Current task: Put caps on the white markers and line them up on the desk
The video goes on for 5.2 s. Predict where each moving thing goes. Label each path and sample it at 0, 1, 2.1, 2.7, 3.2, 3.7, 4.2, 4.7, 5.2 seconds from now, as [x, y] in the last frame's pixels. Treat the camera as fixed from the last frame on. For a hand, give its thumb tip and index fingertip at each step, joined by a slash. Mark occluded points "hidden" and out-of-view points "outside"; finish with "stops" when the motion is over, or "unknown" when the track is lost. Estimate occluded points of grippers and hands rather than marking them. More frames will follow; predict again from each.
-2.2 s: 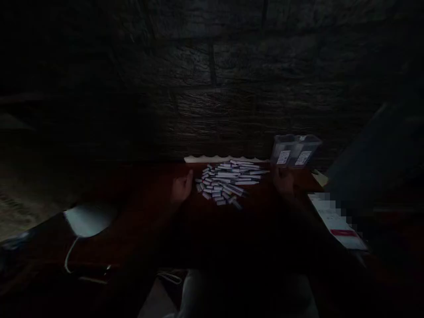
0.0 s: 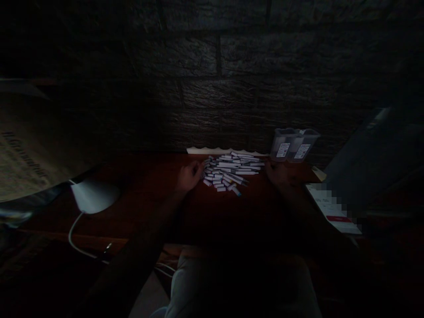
white marker: hidden [234, 173] [224, 168] [215, 179] [181, 169] [179, 167] [173, 168] [166, 175] [166, 175]
white marker: hidden hidden hidden hidden hidden [235, 176] [233, 177] [234, 165] [230, 170]
left hand: [203, 165]/[201, 172] [209, 168]/[209, 167] [224, 175]/[228, 172] [217, 175]/[217, 168] [184, 173]/[181, 175] [181, 170]/[176, 172] [175, 170]/[172, 170] [192, 161]/[190, 156] [226, 178]/[228, 170]
right hand: [266, 160]/[263, 168] [243, 176]/[242, 175] [230, 179]/[226, 174] [239, 168]/[238, 155] [240, 176]/[239, 176] [246, 177]/[244, 179] [243, 180]/[239, 179] [246, 169]/[245, 166] [235, 173]/[235, 167]

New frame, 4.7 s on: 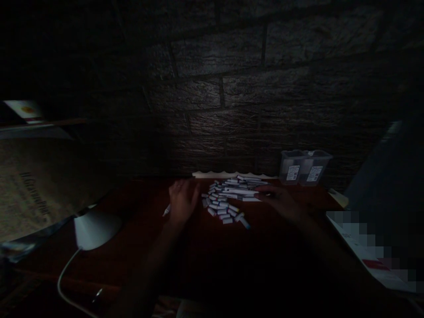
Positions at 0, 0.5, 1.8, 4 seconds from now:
white marker: [241, 192] [237, 199] [199, 190] [194, 194]
left hand: [197, 188]/[195, 182] [233, 207]/[235, 197] [200, 194]/[199, 193] unknown
right hand: [255, 196]/[253, 191] [242, 202]/[242, 194] [249, 199]/[247, 204] [245, 211]/[242, 214]

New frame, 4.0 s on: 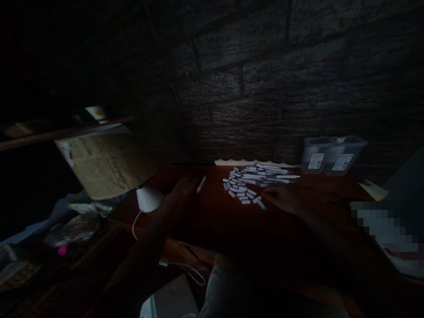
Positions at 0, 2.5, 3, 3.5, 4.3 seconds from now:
table lamp with newsprint shade: [119, 170] [149, 145] [152, 144] [156, 142] [157, 141]

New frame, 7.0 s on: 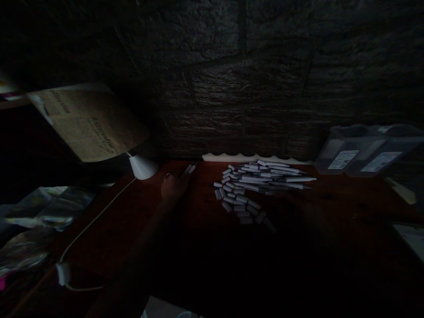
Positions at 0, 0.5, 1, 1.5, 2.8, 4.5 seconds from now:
white marker: hidden [251, 188] [238, 187] [230, 179] [194, 168] [195, 169]
left hand: [190, 175]/[185, 175] [190, 175]/[185, 173] [200, 174]/[198, 166] [234, 194]/[237, 189] [202, 169]/[204, 168] [192, 176]/[189, 172]
right hand: [278, 202]/[272, 198] [265, 196]/[265, 186] [267, 192]/[262, 188] [259, 196]/[256, 189] [262, 197]/[261, 190] [267, 194]/[263, 191]

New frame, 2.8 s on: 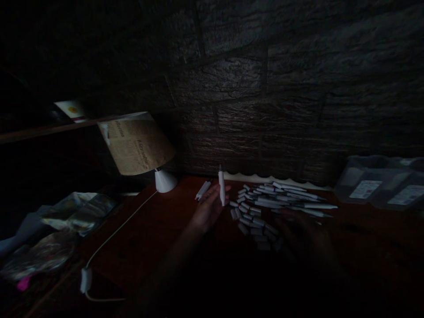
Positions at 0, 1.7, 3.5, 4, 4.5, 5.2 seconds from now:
white marker: [222, 187] [213, 185] [208, 186] stops
white marker: hidden hidden [287, 218] [267, 213] [250, 210] [215, 195]
left hand: [222, 187]/[223, 185] [208, 191]/[206, 187] [205, 192]/[203, 184] [255, 209]/[256, 208] [249, 204]/[249, 209] [218, 190]/[214, 194]
right hand: [281, 219]/[279, 212] [285, 217]/[281, 213] [289, 213]/[283, 213] [272, 222]/[267, 214] [278, 219]/[270, 219] [284, 214]/[278, 222]

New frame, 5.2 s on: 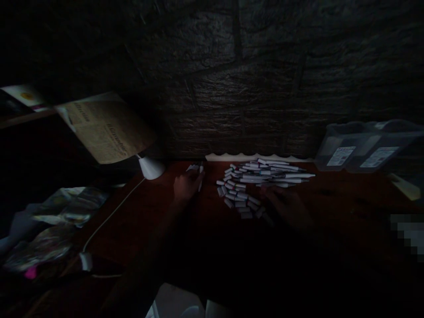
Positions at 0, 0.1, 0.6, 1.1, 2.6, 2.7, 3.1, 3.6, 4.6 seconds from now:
white marker: hidden hidden hidden hidden [265, 175] [271, 178] [274, 173] [257, 192] [221, 177]
left hand: [203, 172]/[200, 176] [204, 174]/[199, 176] [200, 177]/[197, 179] [226, 174]/[222, 162] [230, 165]/[241, 162] unknown
right hand: [262, 186]/[258, 195] [262, 189]/[258, 195] [261, 189]/[258, 197] [241, 216]/[240, 190] [276, 183]/[271, 175] [281, 180]/[275, 174] [277, 184]/[275, 180] [263, 198]/[254, 193] [273, 194]/[266, 202]

